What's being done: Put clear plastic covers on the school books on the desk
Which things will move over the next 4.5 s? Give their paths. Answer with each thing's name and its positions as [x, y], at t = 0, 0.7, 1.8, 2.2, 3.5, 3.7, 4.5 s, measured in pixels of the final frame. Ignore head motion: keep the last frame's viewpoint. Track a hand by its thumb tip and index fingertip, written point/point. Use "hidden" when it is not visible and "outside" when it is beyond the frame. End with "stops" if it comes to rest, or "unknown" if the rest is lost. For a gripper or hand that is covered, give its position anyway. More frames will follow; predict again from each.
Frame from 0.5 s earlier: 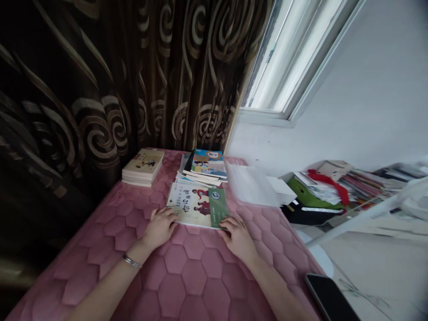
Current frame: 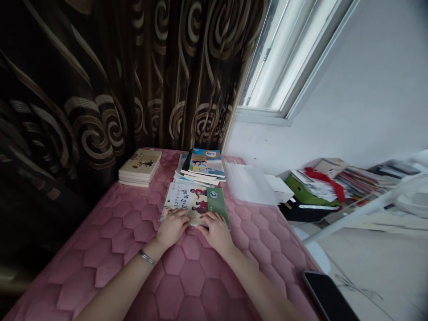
green and cream picture-cover book: [195, 203] [195, 204] [188, 228] [191, 226] [202, 214] [201, 213] [210, 194]
left hand: [187, 223]/[189, 225] [174, 223]/[180, 223] [154, 228]/[167, 228] [168, 216]/[171, 207] [185, 205]/[187, 207] unknown
right hand: [200, 225]/[199, 223] [228, 228]/[216, 225] [213, 233]/[210, 234] [214, 231]/[212, 233] [220, 211]/[219, 213] [221, 209]/[217, 211] [233, 203]/[228, 203]

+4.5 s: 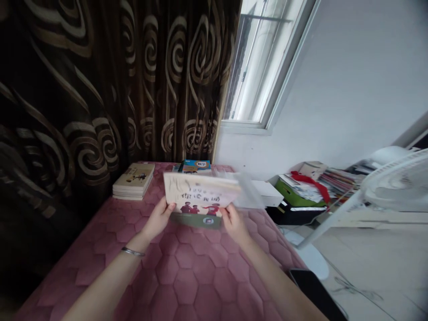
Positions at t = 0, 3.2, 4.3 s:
green and cream picture-cover book: [199, 202] [110, 233] [106, 230]
right hand: [221, 209]/[218, 210] [129, 234]/[131, 224] [193, 232]/[186, 231]

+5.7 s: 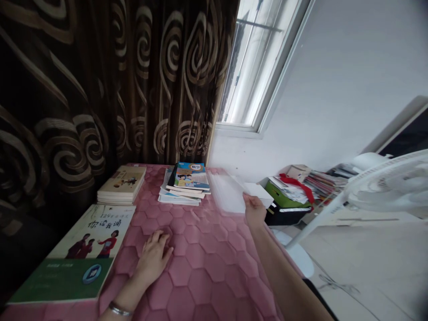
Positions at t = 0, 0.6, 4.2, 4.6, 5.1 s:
blue math textbook: [191, 176] [191, 176] [191, 180] [190, 182] [200, 210]
clear plastic book cover: [231, 188] [194, 245] [175, 245] stops
left hand: [167, 248]/[169, 237] [170, 247]/[168, 233] [205, 313]/[207, 268] [201, 304]/[204, 267] [178, 267]/[188, 262]
right hand: [243, 196]/[240, 199] [205, 239]/[202, 238] [202, 188]/[202, 190] [201, 191]/[202, 193] unknown

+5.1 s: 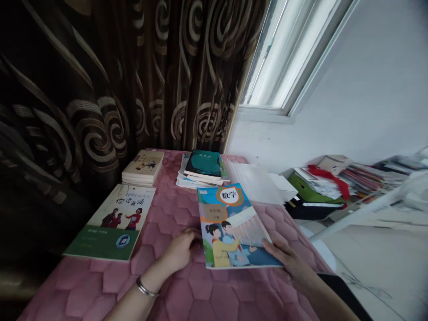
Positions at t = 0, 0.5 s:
blue math textbook: [218, 196] [232, 236]
left hand: [196, 245]/[206, 241] [211, 270]/[207, 231]

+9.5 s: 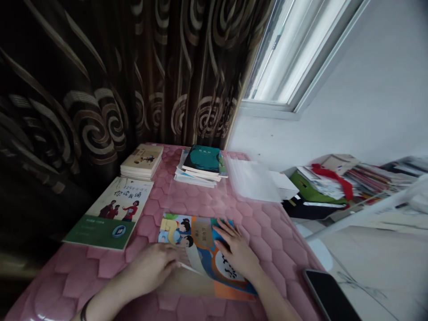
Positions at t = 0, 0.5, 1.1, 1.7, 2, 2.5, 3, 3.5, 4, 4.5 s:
blue math textbook: [202, 251] [201, 252] [199, 243] stops
clear plastic book cover: [199, 198] [199, 198] [199, 198] [199, 198] [199, 192] [199, 187] [195, 184] [196, 186] [197, 186] [200, 188]
left hand: [178, 262]/[181, 271] [178, 216]/[171, 221] [170, 200]/[170, 205] [166, 203]/[166, 198] [169, 195]/[168, 192] [172, 195]/[171, 196] [173, 200]/[170, 192] [175, 200]/[173, 191] [175, 198]/[174, 190] [176, 198]/[177, 195]
right hand: [216, 239]/[212, 228] [236, 227]/[233, 234] [225, 201]/[225, 190] [180, 224]/[183, 207] [178, 224]/[182, 206] [178, 223]/[182, 204] [179, 223]/[179, 206] [177, 225]/[176, 209] stops

